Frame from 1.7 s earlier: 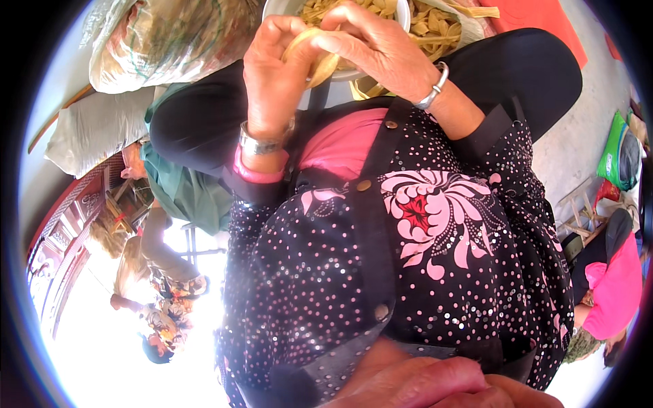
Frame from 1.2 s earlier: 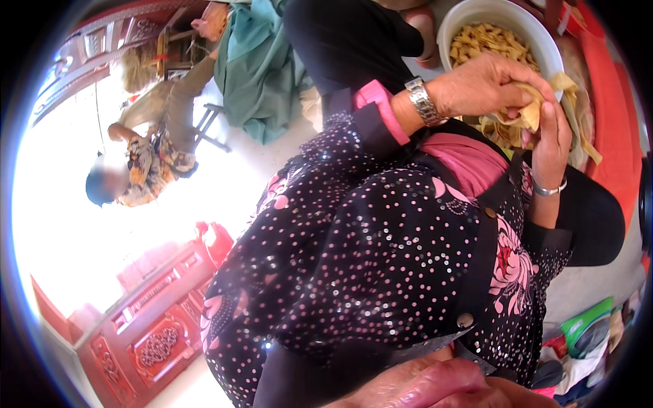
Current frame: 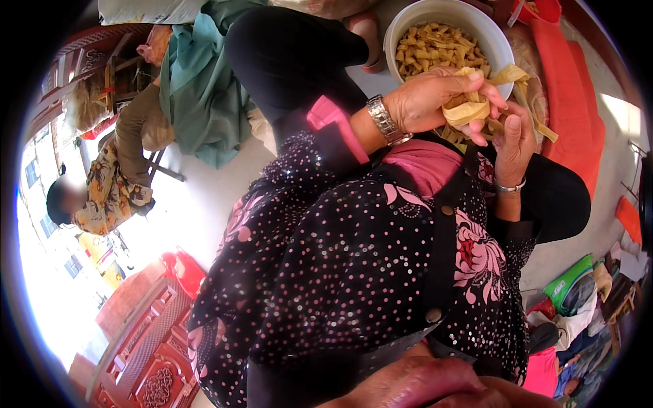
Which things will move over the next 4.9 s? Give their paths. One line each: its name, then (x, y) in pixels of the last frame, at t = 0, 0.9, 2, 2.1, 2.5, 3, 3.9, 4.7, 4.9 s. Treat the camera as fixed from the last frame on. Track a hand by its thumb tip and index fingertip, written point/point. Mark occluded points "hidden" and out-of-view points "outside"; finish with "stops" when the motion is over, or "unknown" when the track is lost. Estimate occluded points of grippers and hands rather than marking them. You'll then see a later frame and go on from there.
short yellow tofu skin strip: (468, 108) (467, 90) (495, 36) outside outside outside (473, 88) (455, 110) (466, 111)
left hand: (475, 68)/(501, 102) (435, 25)/(469, 53) (470, 2)/(474, 11) outside unknown
right hand: (514, 114)/(500, 108) (485, 117)/(477, 132) (523, 66)/(521, 81) (549, 33)/(547, 49) unknown

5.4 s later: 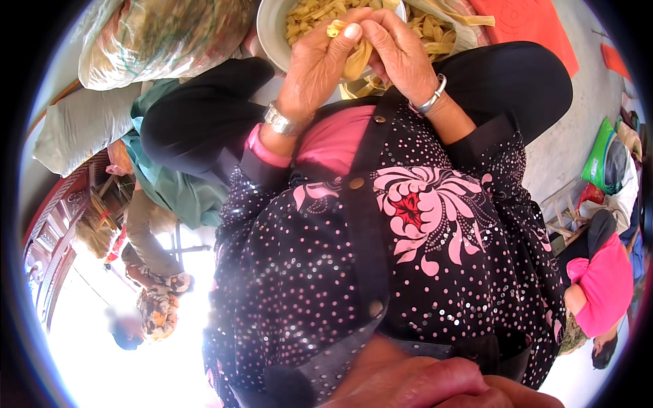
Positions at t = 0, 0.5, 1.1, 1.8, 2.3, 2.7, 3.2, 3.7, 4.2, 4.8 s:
short yellow tofu skin strip: (354, 56) (351, 38) (333, 43) (337, 34) outside outside (301, 18) (297, 52) (306, 43) (305, 47)
long yellow tofu skin strip: outside outside outside outside outside outside outside (353, 1) (349, 0) (330, 6)
left hand: (358, 27)/(367, 16) (297, 8)/(352, 16) (269, 14)/(311, 16) (318, 20)/(335, 23) outside unknown
right hand: (367, 24)/(355, 29) (403, 37)/(401, 35) (367, 57)/(374, 70) (360, 48)/(366, 61) outside unknown

